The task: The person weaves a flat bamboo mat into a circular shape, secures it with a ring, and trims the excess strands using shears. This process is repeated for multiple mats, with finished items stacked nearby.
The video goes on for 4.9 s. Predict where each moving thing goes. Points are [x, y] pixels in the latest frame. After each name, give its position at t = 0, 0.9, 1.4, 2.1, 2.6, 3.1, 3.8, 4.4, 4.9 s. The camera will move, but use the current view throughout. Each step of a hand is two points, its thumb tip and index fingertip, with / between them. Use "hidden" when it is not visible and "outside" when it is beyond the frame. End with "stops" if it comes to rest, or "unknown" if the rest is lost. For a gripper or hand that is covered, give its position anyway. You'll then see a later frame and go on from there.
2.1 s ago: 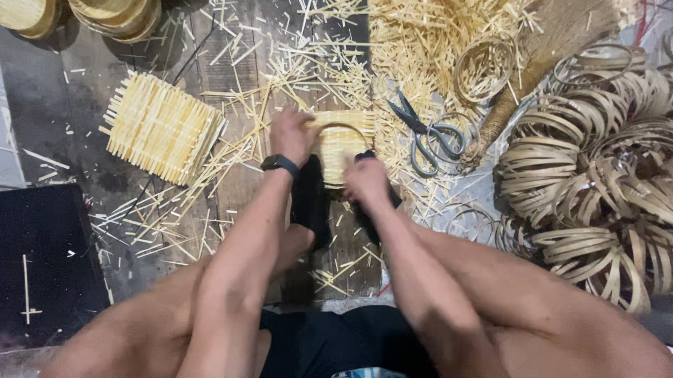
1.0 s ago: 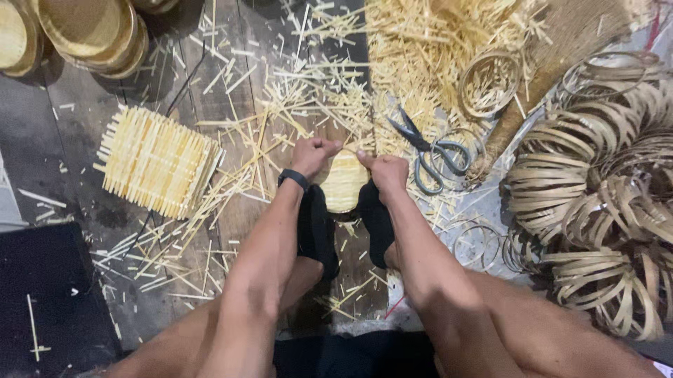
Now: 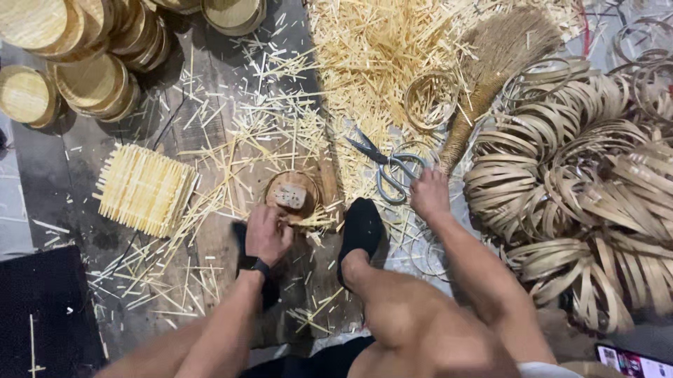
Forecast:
large metal shears: [385, 162] [388, 171] [357, 177] [374, 170] [373, 174] [369, 175] [364, 172] [367, 175] [362, 176]
round wooden mold with block handle: [291, 195] [301, 186] [310, 183] [309, 181] [313, 184] [307, 182] [311, 181] [316, 183] [309, 184]
thin bamboo ring: [291, 195] [301, 186] [310, 181] [308, 179] [313, 182] [307, 182] [311, 182] [316, 184] [309, 184]
left hand: [287, 223]/[284, 211] [316, 200]/[313, 174] [324, 198]/[305, 170] [323, 195]/[302, 165] [318, 201]/[316, 169] [330, 191]/[318, 172] [320, 200]/[319, 173] [321, 197]/[307, 169] [328, 194]/[314, 167]
right hand: [411, 188]/[414, 186] [403, 196]/[409, 181] [366, 199]/[384, 179] [383, 184]/[396, 174] [383, 184]/[399, 174] [381, 187]/[393, 174] [382, 183]/[395, 177] [379, 191]/[394, 174] [370, 192]/[388, 172]

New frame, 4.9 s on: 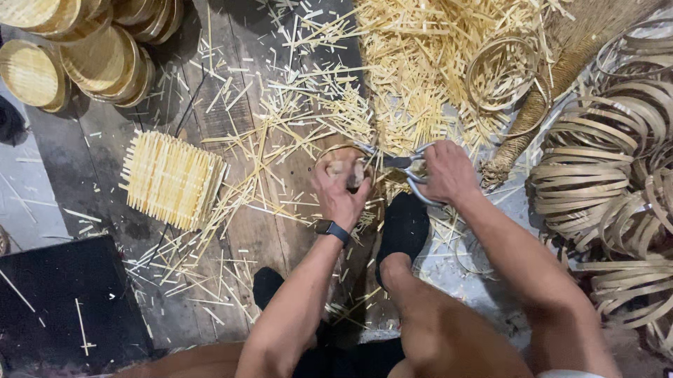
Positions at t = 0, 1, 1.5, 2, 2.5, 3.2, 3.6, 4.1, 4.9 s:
large metal shears: [405, 163] [393, 158] [399, 162] [436, 139] stops
round wooden mold with block handle: [345, 172] [344, 174] [341, 175] [341, 177] [358, 190] [353, 183] [354, 181] [365, 186] [374, 199]
woven bamboo mat: hidden hidden hidden hidden hidden hidden hidden [350, 174] outside
thin bamboo ring: [345, 172] [344, 175] [339, 173] [341, 175] [359, 187] [354, 183] [352, 182] [353, 180] outside
left hand: [367, 183]/[351, 154] [354, 198]/[366, 175] [357, 189]/[340, 156] [327, 165]/[310, 148] [349, 167]/[344, 165] [331, 188]/[343, 187] [332, 184]/[342, 186] [345, 164]/[349, 163] [318, 163]/[316, 167]
right hand: [412, 180]/[434, 157] [413, 170]/[424, 151] [406, 179]/[430, 165] [436, 159]/[467, 146] [376, 168]/[380, 167] [377, 187]/[380, 191] [381, 185]/[380, 185] [367, 194]/[375, 182] [385, 194]/[381, 183]

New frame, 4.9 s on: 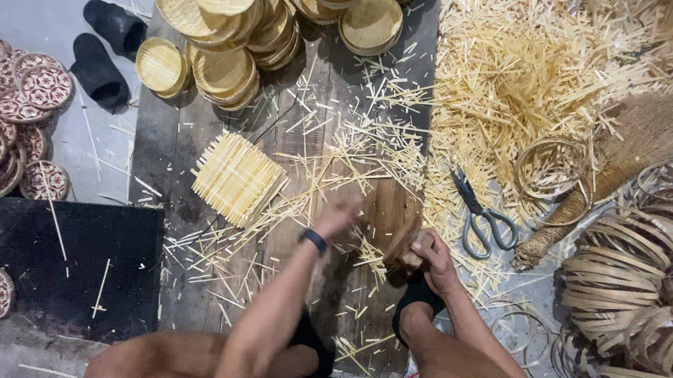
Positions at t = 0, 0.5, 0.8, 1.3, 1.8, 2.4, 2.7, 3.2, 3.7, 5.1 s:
round wooden mold with block handle: [406, 247] [383, 219] [383, 220] [383, 220] hidden hidden hidden hidden hidden hidden
woven bamboo mat: [238, 180] [238, 180] [238, 173] [328, 170] [383, 219] [375, 217] [388, 221] stops
thin bamboo ring: hidden hidden hidden hidden hidden hidden [517, 188] [427, 261] [394, 252] [379, 212]
left hand: [362, 200]/[356, 203] [324, 188]/[308, 169] [260, 198]/[241, 188] [323, 216]/[330, 196] [355, 216]/[345, 206] [335, 210]/[316, 197] [342, 192]/[330, 179] [398, 203]/[404, 216] [370, 187]/[364, 201] [354, 203]/[350, 195]
right hand: [417, 244]/[415, 235] [403, 225]/[398, 225] [414, 235]/[409, 238] [434, 225]/[419, 224] [407, 226]/[410, 223] [511, 217]/[531, 208] [512, 214]/[508, 211] [493, 215]/[483, 246] [437, 203]/[440, 235] [408, 211]/[413, 209]

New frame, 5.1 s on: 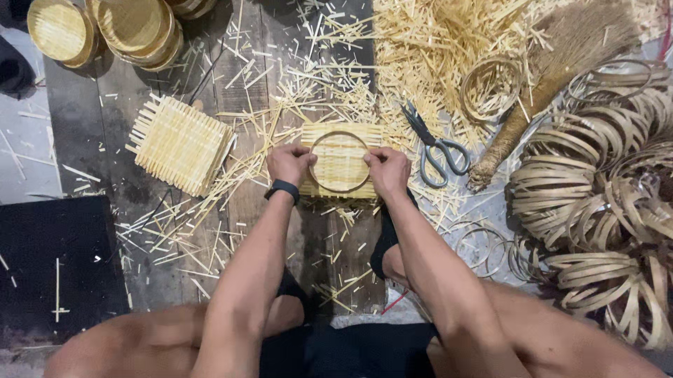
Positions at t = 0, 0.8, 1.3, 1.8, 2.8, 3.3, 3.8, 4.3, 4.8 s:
large metal shears: [429, 140] [429, 140] [429, 140] [429, 140] [429, 140] [429, 140] [429, 150] [405, 165] [400, 156]
round wooden mold with block handle: hidden hidden hidden hidden hidden [333, 158] [342, 154] [345, 158] [347, 163]
woven bamboo mat: [341, 160] [341, 160] [341, 160] [349, 159] [344, 159] [353, 192] hidden hidden hidden
left hand: [313, 157]/[308, 150] [314, 158]/[308, 151] [317, 160]/[310, 156] [349, 138]/[350, 131] [347, 143]/[347, 131] [324, 192]/[330, 176] [353, 174]/[333, 137] [356, 175]/[332, 145] [353, 180]/[342, 151]
right hand: [368, 156]/[372, 153] [368, 154]/[373, 152] [368, 157]/[373, 153] [337, 190]/[337, 204] [379, 141]/[383, 152] [463, 170]/[472, 167] [429, 185]/[436, 171] [405, 187]/[424, 170] [405, 176]/[426, 162]

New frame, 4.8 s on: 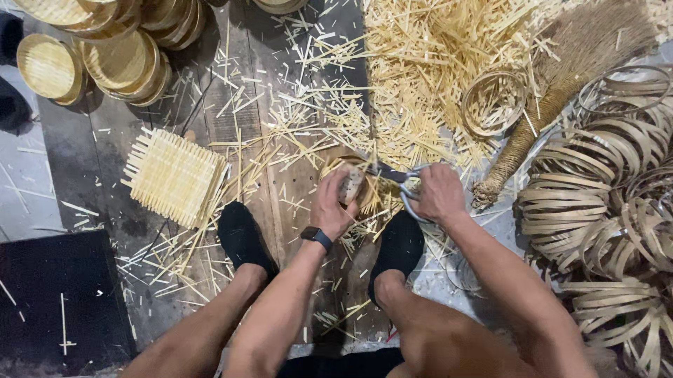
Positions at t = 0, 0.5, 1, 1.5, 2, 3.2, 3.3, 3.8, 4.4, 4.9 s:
large metal shears: [400, 177] [395, 177] [395, 176] [397, 176] [399, 178] [395, 179] [396, 180] [396, 183] [408, 175] [421, 157]
left hand: [352, 201]/[340, 171] [349, 199]/[348, 170] [363, 195]/[337, 166] [355, 204]/[350, 170] [352, 200]/[337, 169] [363, 196]/[351, 171] [363, 197]/[350, 172] [366, 197]/[353, 173] [357, 208]/[359, 183] [350, 213]/[352, 180]
right hand: [407, 193]/[428, 178] [411, 189]/[424, 176] [410, 189]/[423, 176] [411, 194]/[426, 181] [411, 192]/[426, 178] [404, 195]/[422, 183] [408, 195]/[423, 185] [404, 198]/[424, 188] [415, 189]/[433, 173] [424, 180]/[447, 168]

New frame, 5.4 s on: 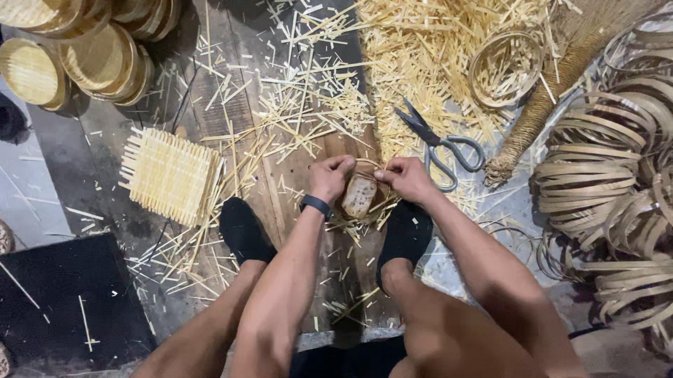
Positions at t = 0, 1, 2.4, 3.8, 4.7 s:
round wooden mold with block handle: [359, 192] [353, 175] [390, 201] [357, 175] hidden
woven bamboo mat: hidden hidden [320, 192] outside hidden
thin bamboo ring: [357, 188] [353, 177] [320, 192] outside hidden
woven bamboo mat: [170, 176] [170, 176] [170, 176] [166, 170] [333, 172]
left hand: [352, 161]/[349, 158] [333, 186]/[335, 178] [305, 165]/[302, 164] [193, 179]/[185, 170] [312, 177]/[304, 170]
right hand: [375, 175]/[384, 177] [375, 188]/[376, 193] [395, 198]/[395, 192] [378, 181]/[373, 189] [365, 174]/[367, 167]

